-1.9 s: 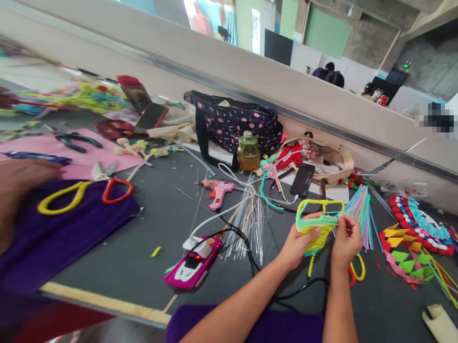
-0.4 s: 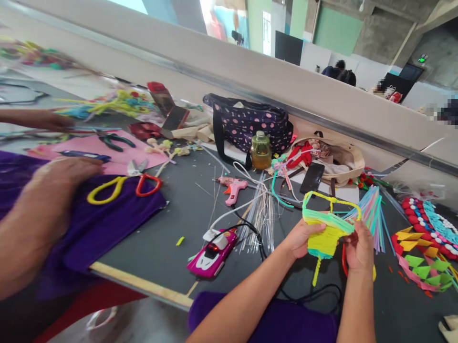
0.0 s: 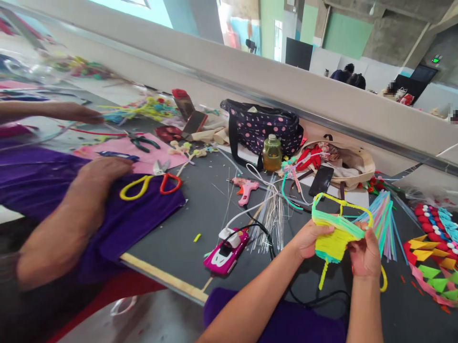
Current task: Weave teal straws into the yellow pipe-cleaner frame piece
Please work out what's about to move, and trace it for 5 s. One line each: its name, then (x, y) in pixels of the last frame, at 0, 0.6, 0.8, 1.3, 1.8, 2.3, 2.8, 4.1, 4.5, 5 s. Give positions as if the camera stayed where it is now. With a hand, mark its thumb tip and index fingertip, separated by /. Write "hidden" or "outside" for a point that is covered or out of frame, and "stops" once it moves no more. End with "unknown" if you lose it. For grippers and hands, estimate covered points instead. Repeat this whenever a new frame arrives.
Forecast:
yellow pipe-cleaner frame with teal weaving: (336, 233) (339, 227) (339, 227) (340, 229) (334, 233) (333, 235) (330, 229) (325, 223) stops
bundle of pastel straws: (383, 219) (383, 219) (383, 219) (383, 219) (383, 219) (383, 219) (383, 214) (385, 221) (378, 224) (377, 227)
left hand: (335, 231)/(340, 217) (343, 236)/(346, 222) (343, 236)/(347, 222) (344, 238)/(346, 223) (338, 231)/(340, 215) (335, 231)/(342, 223) (331, 225)/(338, 221) (325, 221)/(331, 214) stops
right hand: (366, 228)/(360, 231) (363, 228)/(361, 223) (367, 228)/(365, 227) (372, 226)/(370, 228) (370, 227)/(367, 228) (364, 226)/(363, 226) (377, 229)/(376, 228) (383, 226)/(383, 230) (388, 241)/(390, 238) (376, 239)/(380, 242)

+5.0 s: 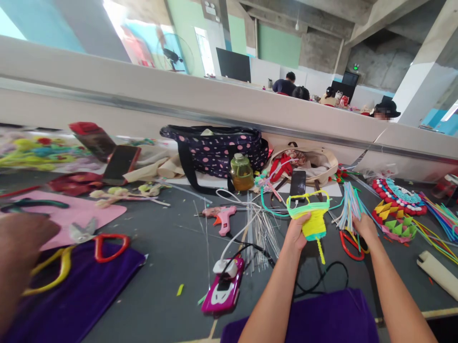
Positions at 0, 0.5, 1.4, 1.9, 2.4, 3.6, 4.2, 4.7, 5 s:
yellow pipe-cleaner frame with teal weaving: (310, 217) (309, 220) (310, 219) (307, 217) (312, 224) (321, 221) stops
left hand: (312, 214)/(312, 210) (312, 217)/(295, 203) (350, 210)/(348, 210) (325, 212)/(325, 204) unknown
right hand: (353, 215)/(356, 217) (354, 215)/(357, 211) (351, 215)/(347, 211) (357, 215)/(351, 210) (324, 227)/(323, 221) (323, 218)/(321, 214) (322, 218)/(320, 218) stops

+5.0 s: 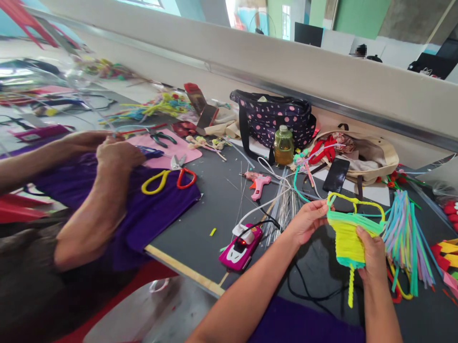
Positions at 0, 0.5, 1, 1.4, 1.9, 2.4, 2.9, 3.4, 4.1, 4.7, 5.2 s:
left hand: (331, 208)/(333, 209) (328, 202)/(323, 202) (325, 199)/(321, 203) (323, 201)/(320, 203) (323, 200)/(321, 203) (329, 205)/(326, 202) stops
right hand: (356, 227)/(352, 226) (347, 239)/(346, 239) (348, 240)/(347, 240) (354, 234)/(352, 234) (354, 234)/(352, 233) (348, 239)/(349, 238) (346, 241)/(346, 241) (342, 242)/(339, 242) (349, 235)/(346, 232) (352, 230)/(347, 227) (353, 232)/(350, 228)

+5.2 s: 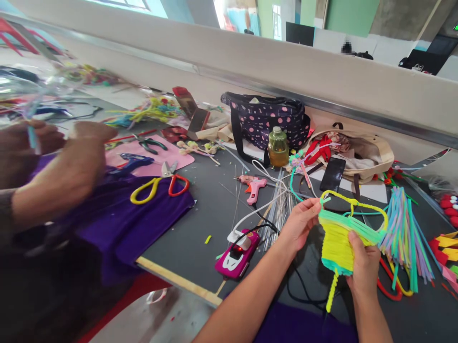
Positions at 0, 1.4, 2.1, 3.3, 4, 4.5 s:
left hand: (324, 206)/(324, 204) (316, 201)/(311, 205) (316, 200)/(312, 202) (322, 206)/(318, 203) stops
right hand: (350, 232)/(348, 228) (344, 238)/(342, 236) (344, 238)/(342, 234) (338, 247)/(341, 241) (338, 247)/(337, 245) (340, 244)/(341, 239)

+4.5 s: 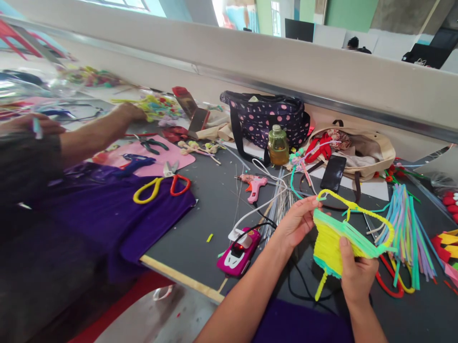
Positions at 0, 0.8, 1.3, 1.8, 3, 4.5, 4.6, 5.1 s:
left hand: (321, 203)/(319, 200) (317, 206)/(319, 204) (323, 203)/(317, 199) (319, 201)/(312, 207) (315, 199)/(314, 204) (320, 204)/(318, 201) (321, 204)/(318, 202) (318, 203)/(315, 203)
right hand: (340, 242)/(342, 236) (346, 232)/(341, 229) (344, 237)/(343, 232) (336, 245)/(337, 240) (342, 239)/(339, 236) (334, 246)/(331, 247) (334, 246)/(331, 247) (338, 241)/(339, 234)

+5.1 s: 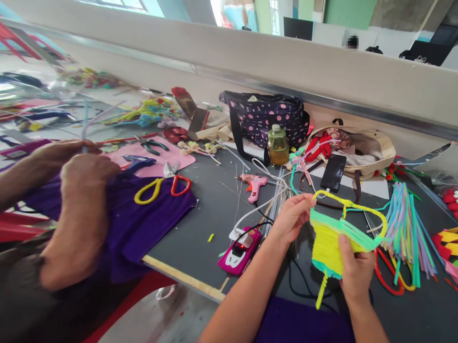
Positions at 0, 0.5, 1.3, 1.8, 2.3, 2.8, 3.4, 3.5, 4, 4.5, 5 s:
yellow pipe-cleaner frame with teal weaving: (338, 238) (336, 238) (340, 220) (342, 222) (344, 225) (344, 222) (344, 225) (344, 226) (344, 226) (350, 220) (357, 229)
left hand: (318, 202)/(315, 202) (311, 203)/(311, 206) (339, 215)/(346, 216) (342, 218)/(346, 218) (344, 220)/(349, 220) (347, 223)/(350, 220) (346, 223)/(350, 223) (345, 222)/(349, 223) (342, 219)/(346, 220) (351, 235)/(356, 226) (357, 246)/(363, 245)
right hand: (338, 239)/(339, 233) (343, 230)/(336, 229) (356, 223)/(351, 222) (380, 220)/(372, 221) (381, 222)/(374, 223) (379, 220)/(375, 220) (377, 223)/(375, 222) (379, 224)/(376, 224) (380, 227)/(376, 225) (377, 221)/(375, 226) (377, 221)/(376, 227)

